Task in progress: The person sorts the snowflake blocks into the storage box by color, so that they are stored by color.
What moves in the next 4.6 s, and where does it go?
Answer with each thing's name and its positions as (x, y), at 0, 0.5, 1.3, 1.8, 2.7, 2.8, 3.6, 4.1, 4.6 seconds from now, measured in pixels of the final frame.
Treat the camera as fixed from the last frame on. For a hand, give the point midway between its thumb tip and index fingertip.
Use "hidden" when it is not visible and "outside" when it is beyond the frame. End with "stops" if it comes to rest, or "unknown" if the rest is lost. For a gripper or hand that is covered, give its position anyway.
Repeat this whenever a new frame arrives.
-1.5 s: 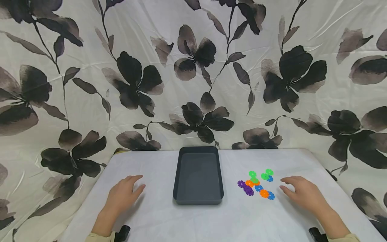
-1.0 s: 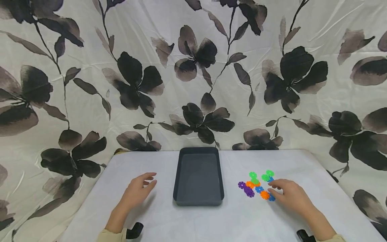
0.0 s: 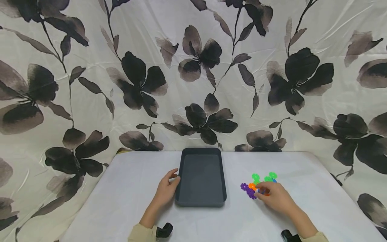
purple snowflake block: (252, 195) (252, 195) (252, 191) (251, 191) (246, 188) (244, 181) (212, 159) (200, 154) (195, 152)
right hand: (248, 190) (245, 189) (244, 189) (243, 192) (240, 183) (239, 178) (208, 156) (196, 151) (190, 150)

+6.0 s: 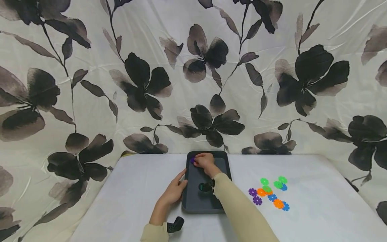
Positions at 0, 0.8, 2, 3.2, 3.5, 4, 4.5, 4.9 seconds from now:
right hand: (190, 157) (189, 159) (196, 146) (246, 170) (250, 181) (250, 194) (250, 197) (250, 198)

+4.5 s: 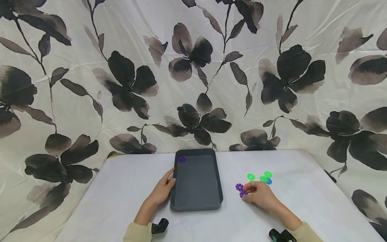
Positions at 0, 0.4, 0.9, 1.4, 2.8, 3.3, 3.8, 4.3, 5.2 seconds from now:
purple snowflake block: (243, 194) (243, 194) (241, 194) (234, 182) (202, 159) (198, 153) (195, 155) (192, 157) (189, 159)
right hand: (236, 193) (237, 194) (234, 194) (228, 179) (198, 156) (194, 150) (191, 152) (187, 155) (185, 157)

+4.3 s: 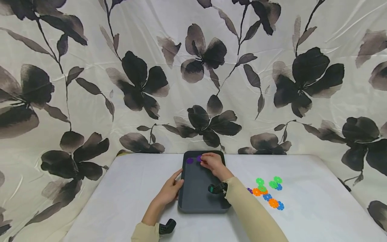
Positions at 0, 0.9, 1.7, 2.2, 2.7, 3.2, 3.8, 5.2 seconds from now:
right hand: (196, 156) (194, 158) (193, 159) (193, 159) (193, 159) (193, 160) (193, 158) (235, 172)

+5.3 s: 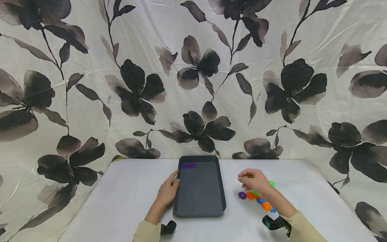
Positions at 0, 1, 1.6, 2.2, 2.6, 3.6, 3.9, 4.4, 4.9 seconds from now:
purple snowflake block: (242, 196) (242, 196) (242, 193) (242, 193) (242, 194) (234, 184) (230, 177) (220, 169) (212, 165)
right hand: (232, 177) (238, 189) (235, 191) (235, 192) (235, 193) (227, 180) (223, 173) (214, 167) (207, 162)

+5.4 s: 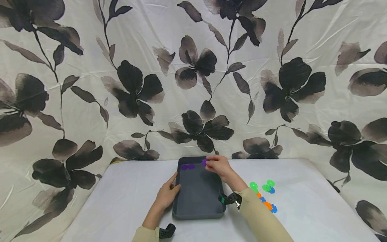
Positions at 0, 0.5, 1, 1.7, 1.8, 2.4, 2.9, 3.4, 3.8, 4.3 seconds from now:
purple snowflake block: (204, 162) (201, 161) (200, 162) (199, 165) stops
right hand: (200, 160) (196, 159) (196, 161) (194, 163) stops

